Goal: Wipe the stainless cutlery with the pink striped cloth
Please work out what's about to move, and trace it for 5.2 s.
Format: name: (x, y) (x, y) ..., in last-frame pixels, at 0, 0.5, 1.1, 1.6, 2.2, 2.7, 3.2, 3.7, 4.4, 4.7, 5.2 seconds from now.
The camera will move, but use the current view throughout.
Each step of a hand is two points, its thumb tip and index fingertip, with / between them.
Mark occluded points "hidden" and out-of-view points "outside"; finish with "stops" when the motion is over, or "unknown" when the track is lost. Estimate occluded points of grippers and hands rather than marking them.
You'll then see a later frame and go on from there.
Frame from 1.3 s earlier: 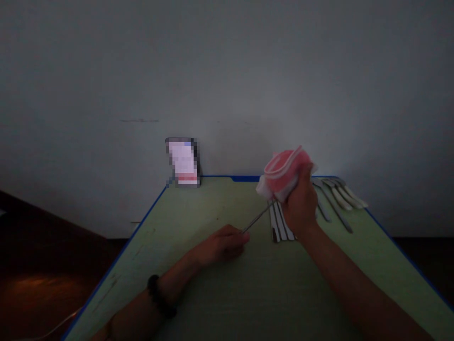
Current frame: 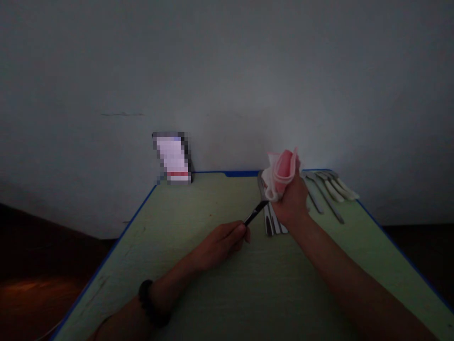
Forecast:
pink and white striped cloth: (281, 172) (258, 191) (256, 180) (246, 191) (280, 178) (254, 196) (323, 136) (269, 167) (214, 199) (218, 204) (221, 206)
stainless table knife: (267, 201) (258, 205) (252, 204) (253, 202) (264, 204) (257, 204) (274, 156) (248, 168) (218, 183) (220, 185) (223, 183)
left hand: (245, 226)/(248, 243) (247, 225)/(243, 242) (245, 221)/(240, 239) (246, 220)/(240, 236) (244, 226)/(243, 245) (246, 223)/(244, 238) (221, 145)/(232, 170) (208, 166)/(206, 174) (219, 150)/(225, 144) (218, 149)/(217, 143) (230, 158)/(230, 159)
right hand: (299, 160)/(282, 171) (279, 177)/(256, 184) (279, 169)/(261, 166) (256, 182)/(249, 186) (290, 167)/(276, 182) (267, 178)/(253, 188) (344, 107)/(319, 129) unknown

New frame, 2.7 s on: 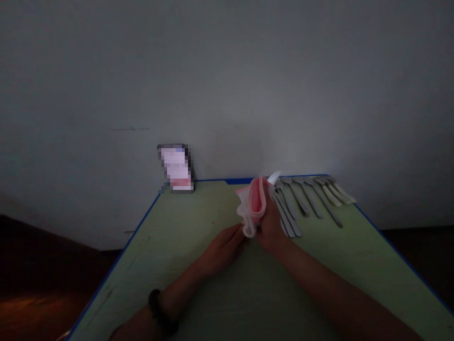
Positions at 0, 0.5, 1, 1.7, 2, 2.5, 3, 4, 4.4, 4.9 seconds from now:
pink and white striped cloth: (254, 203) (312, 149) (266, 176) (217, 206) (220, 212) (224, 214) (224, 210) (223, 223) (224, 238) (214, 229)
stainless table knife: (257, 210) (270, 167) (248, 178) (220, 192) (222, 194) (225, 192) (228, 190) (231, 197) (228, 212) (225, 211)
left hand: (247, 229)/(246, 244) (223, 159)/(233, 180) (211, 176)/(208, 183) (221, 163)/(226, 157) (220, 162)/(220, 157) (231, 170)/(231, 171) (227, 162)/(229, 165) (233, 169)/(235, 172) (222, 167)/(224, 169) (225, 164)/(225, 164)
right hand: (265, 185)/(252, 196) (329, 124)/(308, 143) unknown

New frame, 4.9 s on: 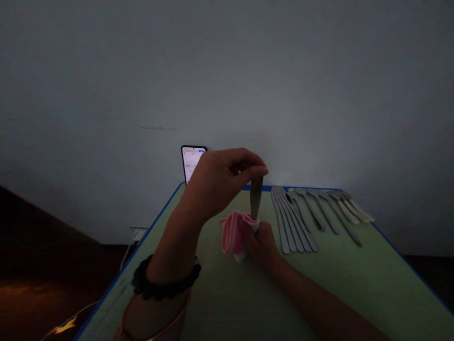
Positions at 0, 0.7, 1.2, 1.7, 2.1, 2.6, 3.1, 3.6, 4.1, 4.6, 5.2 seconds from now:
pink and white striped cloth: (236, 234) (239, 227) (241, 222) (237, 231) (240, 226) (242, 231) (246, 224) (257, 230) (258, 224) (260, 226) (259, 230)
stainless table knife: (254, 217) (253, 215) (252, 212) (253, 216) (255, 216) (253, 214) (269, 213) (282, 217) (279, 218) (280, 220) (268, 219)
left hand: (267, 170)/(264, 171) (256, 166)/(254, 164) (257, 166)/(255, 165) (260, 168)/(259, 167) (262, 169)/(261, 168) (256, 168)/(257, 166) (273, 183)/(276, 182) (283, 188)/(282, 190) (283, 182)/(287, 181) (282, 187)/(283, 189) (279, 184)/(282, 189)

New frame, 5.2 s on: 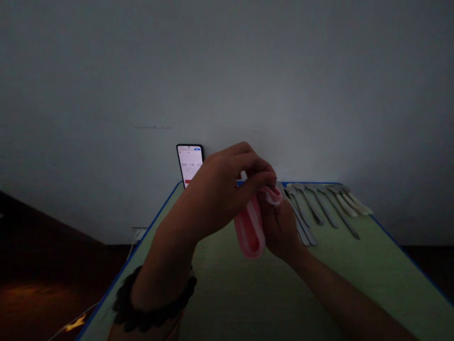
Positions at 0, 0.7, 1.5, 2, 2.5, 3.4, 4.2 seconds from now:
pink and white striped cloth: (253, 224) (244, 240) (294, 196) (312, 179) (287, 180) (259, 195) (295, 184)
stainless table knife: (261, 213) (253, 213) (303, 185) (306, 192) (300, 199) (266, 214) (283, 217)
left hand: (270, 177)/(273, 182) (248, 163)/(247, 163) (256, 173)/(265, 172) (292, 233)/(284, 237) (303, 236)/(294, 247) (264, 238)/(261, 258) (273, 249)/(267, 268)
right hand: (260, 194)/(254, 204) (246, 222)/(233, 229) (301, 172)/(278, 187) (309, 173)/(307, 180) (307, 164)/(292, 165) (271, 185)/(264, 187) (300, 170)/(294, 179)

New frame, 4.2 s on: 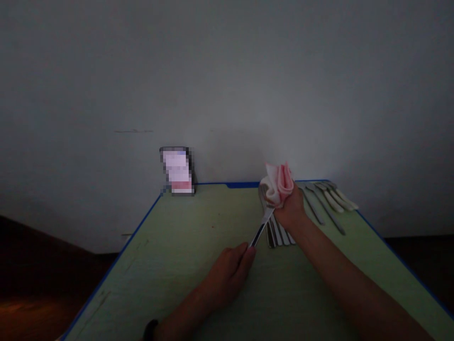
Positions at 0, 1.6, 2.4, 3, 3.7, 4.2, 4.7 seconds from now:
pink and white striped cloth: (277, 184) (258, 189) (252, 185) (269, 177) (263, 180) (262, 181) (256, 185)
stainless table knife: (267, 217) (260, 213) (255, 212) (264, 210) (262, 210) (261, 212) (258, 213)
left hand: (255, 250)/(250, 270) (254, 247)/(257, 253) (252, 243)/(249, 256) stops
right hand: (282, 170)/(275, 179) (268, 179)/(263, 200) (265, 177)/(259, 185) (286, 169)/(275, 163) (273, 173)/(268, 172) (271, 175)/(269, 174) (265, 178)/(261, 182)

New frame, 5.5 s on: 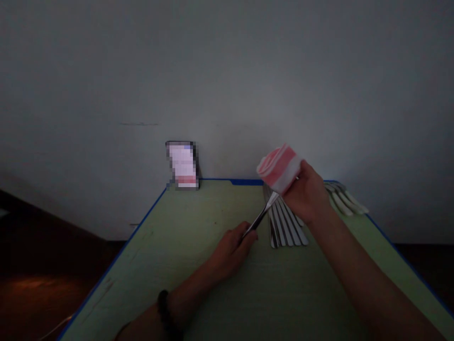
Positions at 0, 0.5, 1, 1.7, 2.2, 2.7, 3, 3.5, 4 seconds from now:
pink and white striped cloth: (279, 169) (250, 187) (281, 185) (250, 199) (277, 179) (284, 177) (283, 176) (282, 176) (271, 184)
stainless table knife: (270, 203) (259, 204) (272, 203) (262, 202) (273, 207) (277, 206) (277, 205) (277, 205) (269, 209)
left hand: (255, 232)/(252, 243) (251, 231)/(250, 247) (253, 229)/(258, 242) (251, 229)/(247, 250) (259, 238)/(250, 260) (259, 242)/(248, 266) stops
right hand: (298, 159)/(291, 158) (262, 179)/(257, 178) (284, 170)/(275, 172) (260, 184)/(250, 184) (290, 163)/(276, 165) (297, 162)/(281, 163) (296, 162)/(278, 162) (295, 163)/(278, 164) (281, 170)/(269, 176)

